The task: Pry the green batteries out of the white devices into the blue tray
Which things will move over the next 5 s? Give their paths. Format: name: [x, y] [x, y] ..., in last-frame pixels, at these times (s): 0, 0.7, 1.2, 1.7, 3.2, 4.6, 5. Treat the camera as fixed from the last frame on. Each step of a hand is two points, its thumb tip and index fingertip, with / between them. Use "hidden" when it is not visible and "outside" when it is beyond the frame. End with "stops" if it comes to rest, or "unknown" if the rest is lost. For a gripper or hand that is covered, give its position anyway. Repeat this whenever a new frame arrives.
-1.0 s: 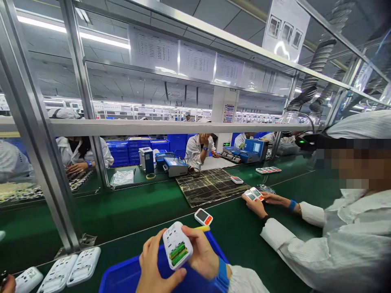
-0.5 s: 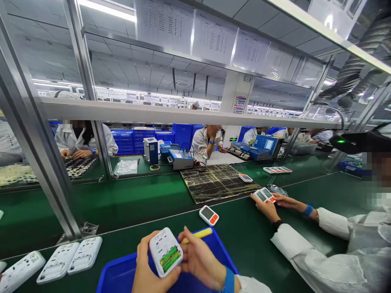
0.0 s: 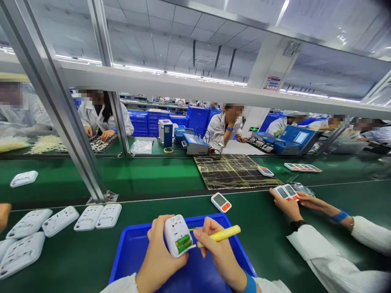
yellow pry tool: [219, 236] [211, 249] [208, 239] [220, 233] [210, 221] [208, 214] [217, 213]
white and orange device: [178, 235] [178, 247] [172, 239] [174, 236] [134, 205] [124, 217] [124, 217]
white and orange device: [221, 202] [221, 202] [221, 202] [221, 202] [221, 202] [188, 228] [183, 229]
green battery: [183, 241] [188, 256] [192, 267] [192, 267] hidden hidden hidden
green battery: [185, 246] [181, 247] [179, 248] [180, 246] [208, 273] hidden hidden
left hand: [180, 253]/[176, 223] [176, 262]/[180, 239] [169, 255]/[168, 231] [178, 252]/[171, 224] [138, 211]/[132, 194] [192, 249]/[182, 209] [186, 243]/[180, 216]
right hand: [196, 231]/[206, 239] [188, 242]/[199, 252] [196, 238]/[201, 244] [197, 226]/[209, 234] [194, 214]/[198, 222] [192, 205]/[178, 215] [204, 202]/[196, 208]

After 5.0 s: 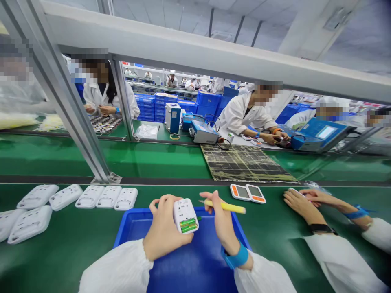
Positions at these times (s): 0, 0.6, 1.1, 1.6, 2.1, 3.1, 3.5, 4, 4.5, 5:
yellow pry tool: [225, 206] [212, 216] [220, 216] [235, 215] [230, 218] [221, 216] [220, 211] [220, 206] [223, 194] [200, 195]
white and orange device: [185, 216] [184, 219] [186, 225] [183, 217] [182, 215] [182, 215] [186, 222] [150, 193] [139, 194] [129, 195]
white and orange device: [240, 192] [240, 192] [240, 192] [240, 192] [240, 192] [240, 192] [240, 192] [240, 192] [240, 192] [196, 192]
green battery: [188, 222] [187, 226] [196, 230] [198, 237] stops
green battery: [189, 228] [188, 232] [187, 238] [186, 230] [186, 227] [186, 228] [195, 268] hidden hidden hidden
left hand: [188, 232]/[183, 205] [188, 231]/[184, 210] [183, 236]/[188, 217] [182, 231]/[183, 206] [186, 230]/[181, 205] [185, 229]/[179, 207] [184, 235]/[190, 210] [155, 204]/[155, 183] unknown
right hand: [211, 193]/[201, 198] [190, 212]/[200, 224] [206, 212]/[215, 224] [214, 208]/[223, 221] [209, 209]/[217, 223] [203, 209]/[211, 220] [207, 205]/[216, 216] [208, 200]/[214, 208] [262, 196]/[258, 195] [199, 198]/[199, 189]

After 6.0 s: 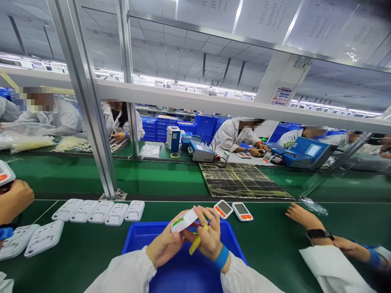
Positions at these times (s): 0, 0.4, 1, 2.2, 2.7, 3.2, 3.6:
yellow pry tool: [198, 241] [216, 229] [217, 226] [216, 223] [214, 221] [220, 210] [219, 210]
white and orange device: [185, 221] [182, 216] [191, 231] [188, 228] [179, 219] [149, 210] [151, 214]
green battery: [178, 221] [182, 217] [194, 240] [214, 257] hidden hidden hidden
green battery: [181, 230] [182, 220] [194, 246] [191, 241] [194, 268] stops
left hand: [179, 235]/[193, 214] [187, 229]/[182, 210] [190, 249]/[191, 223] [187, 246]/[185, 219] [176, 231]/[179, 206] [146, 220]/[151, 203] [147, 222]/[151, 206]
right hand: [187, 226]/[196, 236] [202, 213]/[197, 212] [196, 230]/[205, 231] [205, 223]/[213, 228] [206, 218]/[214, 224] [205, 204]/[210, 210] [217, 216]/[218, 203]

